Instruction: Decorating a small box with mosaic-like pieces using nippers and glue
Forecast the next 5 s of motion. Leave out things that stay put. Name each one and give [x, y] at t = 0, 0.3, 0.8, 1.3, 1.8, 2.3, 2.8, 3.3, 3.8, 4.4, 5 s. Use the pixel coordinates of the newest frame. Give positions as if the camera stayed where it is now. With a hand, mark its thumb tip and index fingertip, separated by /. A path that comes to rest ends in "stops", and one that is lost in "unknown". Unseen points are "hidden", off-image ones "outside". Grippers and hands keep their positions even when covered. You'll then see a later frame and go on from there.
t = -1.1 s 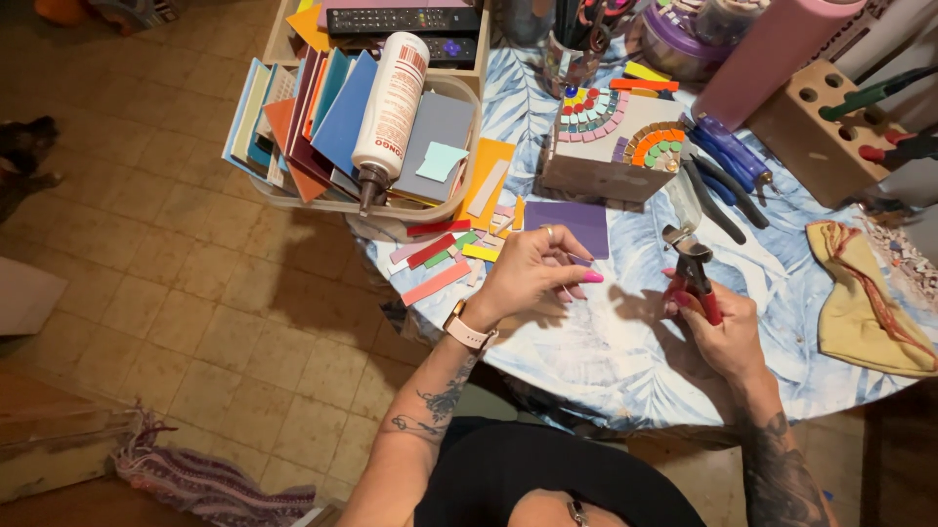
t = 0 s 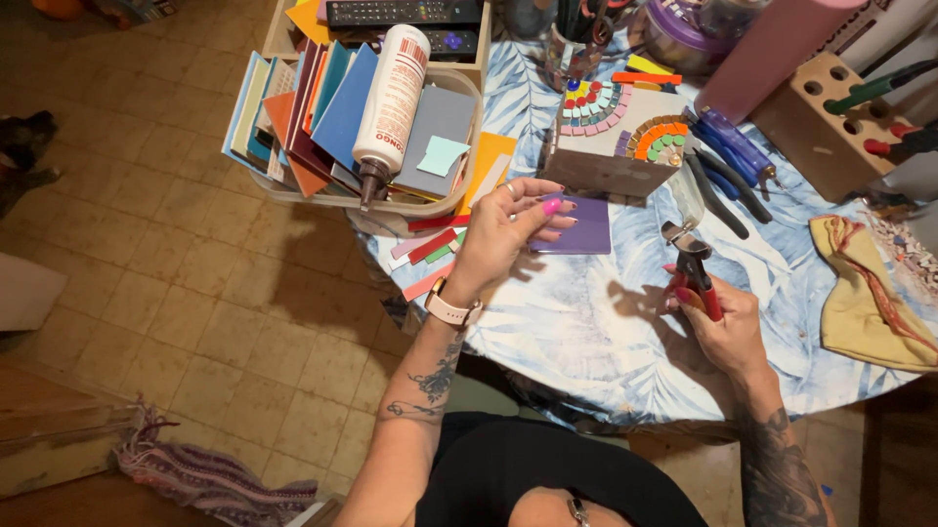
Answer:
red-handled tile nippers: [695, 271] [697, 269] [697, 268] [697, 267] [698, 267] [697, 268] [699, 269] [697, 240] [688, 246] stops
small purple tile piece: [566, 205] [566, 201] [565, 205] [564, 205] [565, 208] [554, 191] [541, 176] [603, 217] [621, 234] stops
left hand: [556, 203]/[557, 188] [551, 202]/[557, 193] [561, 209]/[561, 199] [556, 205]/[561, 195] [557, 207]/[561, 198] [544, 192]/[545, 184] [526, 174]/[519, 168] [590, 211]/[578, 194] [612, 226]/[606, 228] [615, 227]/[603, 220] [615, 226]/[600, 217]
right hand: [671, 290]/[670, 293] [679, 292]/[674, 296] [679, 292]/[675, 296] [679, 292]/[671, 286] [676, 291]/[671, 288] [676, 291]/[672, 290] [678, 291]/[671, 289] [702, 268]/[693, 248] [725, 272]/[691, 234] [724, 272]/[691, 235] [723, 273]/[691, 243]

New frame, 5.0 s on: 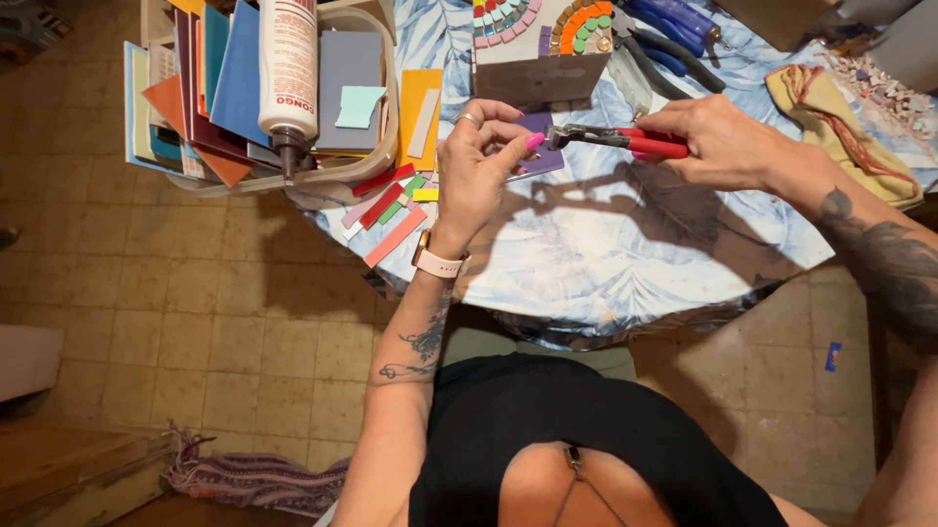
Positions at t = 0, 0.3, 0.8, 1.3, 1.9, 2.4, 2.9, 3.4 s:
red-handled tile nippers: [617, 139] [617, 139] [614, 151] [622, 143] [622, 185] [642, 186] stops
small purple tile piece: [548, 139] [545, 136] [549, 149] [561, 159] [547, 168] [544, 169] [563, 113] [582, 121]
small tile offcut: hidden hidden hidden [542, 160] [524, 169] [527, 176] [516, 176] [519, 174]
left hand: [540, 133]/[523, 128] [515, 121]/[533, 101] [532, 138]/[557, 126] [529, 136]/[559, 124] [525, 142]/[551, 121] [520, 145]/[556, 133] [503, 146]/[541, 132] [487, 137]/[542, 126]
right hand: [671, 156]/[635, 133] [670, 157]/[657, 154] [642, 172]/[657, 168] [660, 167]/[647, 145] [620, 227]/[662, 173] [556, 180]/[546, 174] [580, 105]/[554, 114] [590, 116]/[563, 120]

